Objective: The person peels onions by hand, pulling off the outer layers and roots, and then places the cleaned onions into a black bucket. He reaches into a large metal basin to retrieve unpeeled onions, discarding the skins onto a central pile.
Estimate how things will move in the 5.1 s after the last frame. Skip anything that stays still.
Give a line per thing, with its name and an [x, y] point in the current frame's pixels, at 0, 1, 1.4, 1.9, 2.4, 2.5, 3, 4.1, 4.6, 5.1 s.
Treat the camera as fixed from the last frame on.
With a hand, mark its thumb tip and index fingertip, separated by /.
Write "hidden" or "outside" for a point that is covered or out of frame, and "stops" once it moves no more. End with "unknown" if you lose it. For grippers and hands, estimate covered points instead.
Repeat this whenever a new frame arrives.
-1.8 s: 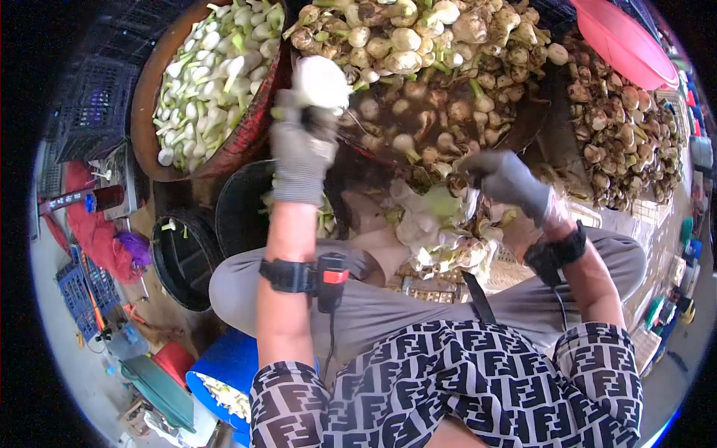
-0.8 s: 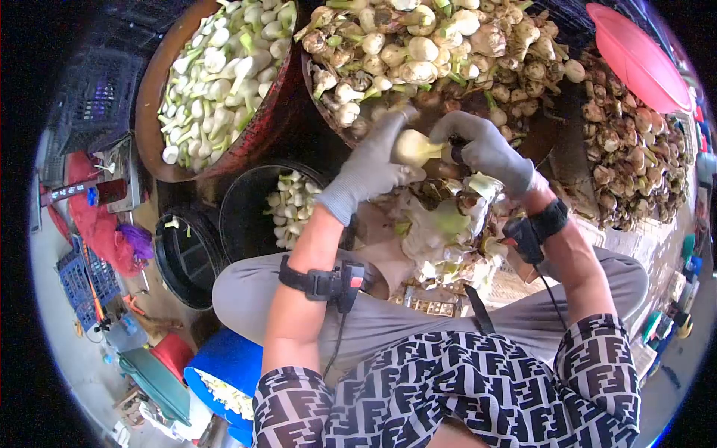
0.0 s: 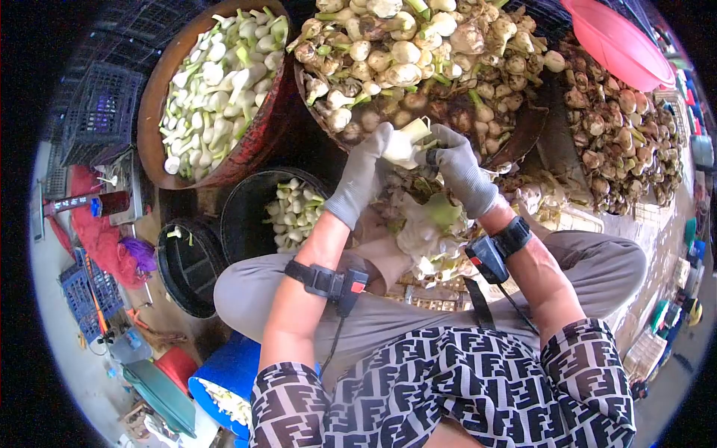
white onion bulb: [401, 147] [409, 157] [411, 163] [412, 171] [420, 168] [438, 148] [427, 152] hidden hidden hidden
onion bulb with green stem: hidden hidden hidden hidden hidden hidden hidden hidden [419, 138] [407, 152]
small dark peeling knife: [429, 157] [424, 166] [422, 175] [432, 179] [441, 187] [458, 168] hidden hidden hidden [430, 150]
left hand: [389, 128]/[401, 131] [408, 150]/[408, 135] [402, 151]/[404, 142] [407, 152]/[408, 146] [333, 117]/[354, 110] [359, 121]/[382, 124] [409, 161]/[406, 155] [275, 81]/[313, 67] [386, 113]/[373, 103] [413, 165]/[405, 135]
right hand: [423, 154]/[417, 143] [423, 166]/[415, 139] [414, 174]/[414, 146] [419, 183]/[415, 150] [426, 179]/[424, 137] [439, 167]/[442, 129] [420, 172]/[434, 129] [420, 123]/[418, 120] [424, 133]/[423, 129] [421, 143]/[419, 147]

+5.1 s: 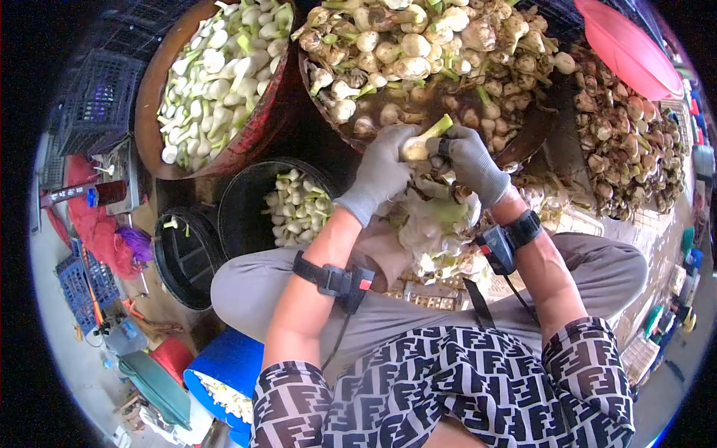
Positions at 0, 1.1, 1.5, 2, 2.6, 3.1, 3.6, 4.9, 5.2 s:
onion bulb with green stem: [414, 148] [398, 143] [402, 152] [339, 144] hidden hidden hidden hidden hidden
white onion bulb: hidden hidden hidden hidden hidden [390, 127] [405, 137] [398, 144] [367, 132]
small dark peeling knife: [439, 147] [449, 155] [455, 155] hidden hidden [438, 128] [437, 135] [453, 146] [476, 169]
left hand: [421, 162]/[413, 130] [384, 120]/[409, 142] [403, 134]/[398, 128] [327, 128]/[333, 124] [373, 147]/[359, 137] [403, 152]/[381, 99] [413, 157]/[397, 110] [393, 127]/[404, 128] [339, 108]/[366, 105]
right hand: [430, 140]/[427, 143] [432, 155]/[427, 150] [441, 155]/[436, 151] [477, 222]/[480, 219] [421, 124]/[420, 122] [430, 122]/[416, 98] [428, 125]/[423, 132] [428, 161]/[426, 140] [460, 183]/[455, 175]

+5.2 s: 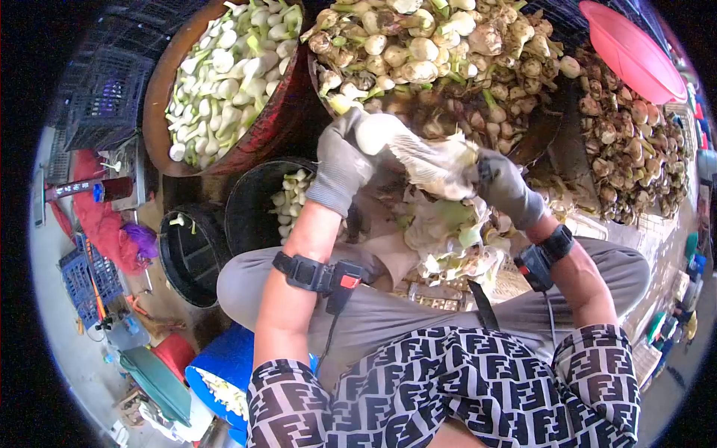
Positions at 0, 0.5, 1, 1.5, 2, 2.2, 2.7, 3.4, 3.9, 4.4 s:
onion bulb with brown skin: hidden hidden hidden [415, 142] [408, 143] [407, 143] [397, 132] [383, 138] [379, 122] [392, 136]
small dark peeling knife: [482, 170] [468, 159] [454, 149] [440, 138] [442, 144] [445, 147] [471, 149] [504, 153] [451, 181] [409, 142]
left hand: [348, 109]/[375, 106] [249, 81]/[295, 59] [400, 121]/[382, 107] [428, 166]/[407, 112] [423, 168]/[408, 121] [424, 163]/[414, 131] [398, 118]/[395, 117] [356, 109]/[372, 111] [352, 111]/[363, 109] [374, 117]/[376, 117]
right hand: [466, 185]/[461, 176] [459, 149]/[452, 146] [433, 127]/[427, 121] [428, 132]/[425, 130] [433, 140]/[424, 139] [432, 153]/[425, 145] [429, 148]/[423, 135] [479, 165]/[480, 153] [437, 188]/[443, 173] [401, 141]/[409, 144]

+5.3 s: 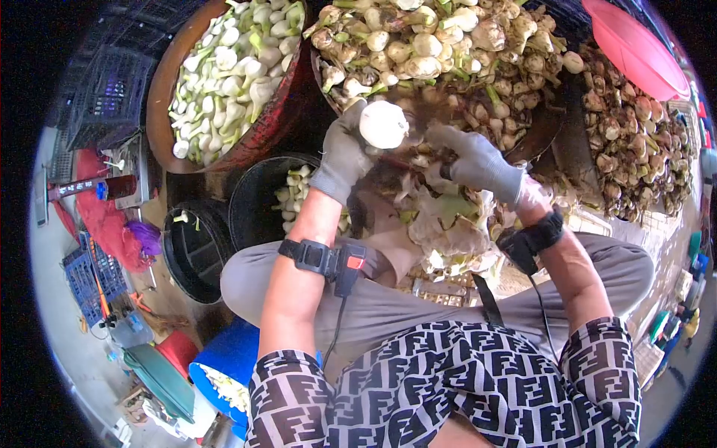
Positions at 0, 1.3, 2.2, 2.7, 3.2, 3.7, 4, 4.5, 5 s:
onion bulb with green stem: hidden hidden [424, 149] [428, 154] [417, 144] [408, 128] [402, 138] [417, 149] [328, 163]
small dark peeling knife: [446, 170] hidden [472, 134] [448, 148] [453, 149] [446, 145] [463, 150] [480, 145] hidden
left hand: [358, 102]/[381, 97] [252, 91]/[258, 83] [419, 167]/[416, 129] [427, 168]/[425, 134] [433, 149]/[421, 134] [425, 129]/[421, 131] [383, 113]/[410, 136] [410, 133]/[403, 128] [329, 130]/[316, 130]
right hand: [443, 154]/[434, 134] [421, 127]/[412, 118] [458, 129]/[448, 120] [440, 144]/[439, 147] [457, 155]/[444, 146] [438, 145]/[434, 135] [444, 159]/[440, 156] [477, 145]/[467, 145] [504, 219]/[507, 192]

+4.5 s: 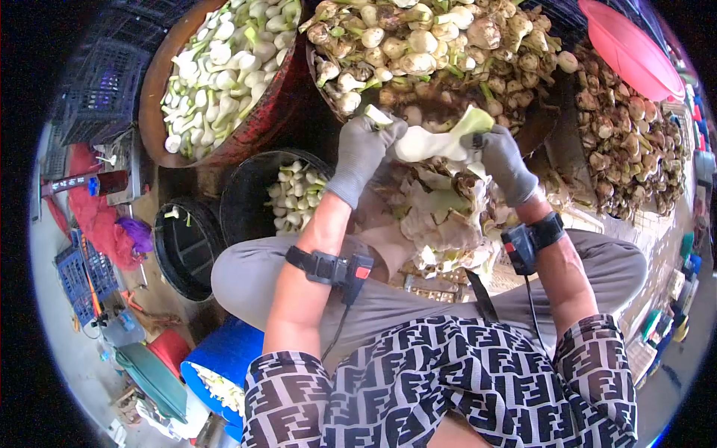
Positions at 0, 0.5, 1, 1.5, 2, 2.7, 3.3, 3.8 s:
onion bulb with green stem: [411, 143] [322, 155] hidden hidden hidden hidden hidden hidden
small dark peeling knife: [474, 140] hidden hidden hidden hidden hidden hidden [452, 122]
bunch of onion skins: [443, 215] [443, 215] [448, 213] [456, 210] [525, 194] hidden hidden hidden
left hand: [404, 127]/[397, 122] [323, 123]/[310, 122] [413, 214]/[405, 203] [444, 208]/[441, 204] [533, 212]/[526, 202] [462, 162]/[451, 149] [420, 143]/[414, 112] [425, 147]/[417, 104]
right hand: [471, 139]/[461, 139] [497, 214]/[500, 187] [471, 195]/[479, 174] [458, 196]/[456, 199] [537, 182]/[538, 172] [568, 155]/[562, 144] [453, 117]/[452, 114] [441, 110]/[432, 114]

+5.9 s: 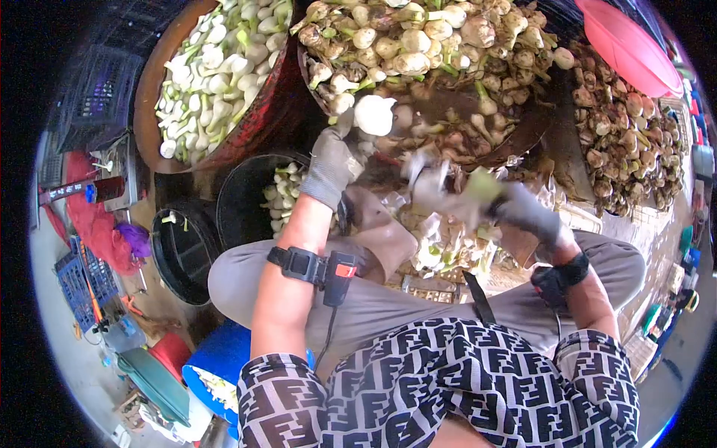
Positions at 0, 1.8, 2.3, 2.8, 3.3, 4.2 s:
onion bulb with green stem: hidden [421, 143] [454, 170] [472, 189] [469, 177] [474, 168]
left hand: [346, 110]/[366, 113] [419, 156]/[429, 120] [461, 193]/[454, 151] [475, 213]/[473, 169] [479, 186]/[470, 168] [465, 182]/[450, 156]
right hand: [492, 206]/[487, 194] [435, 134]/[430, 134] [479, 169]/[475, 176] [492, 190]/[486, 185] [485, 192]/[486, 191] [491, 190]/[490, 190]

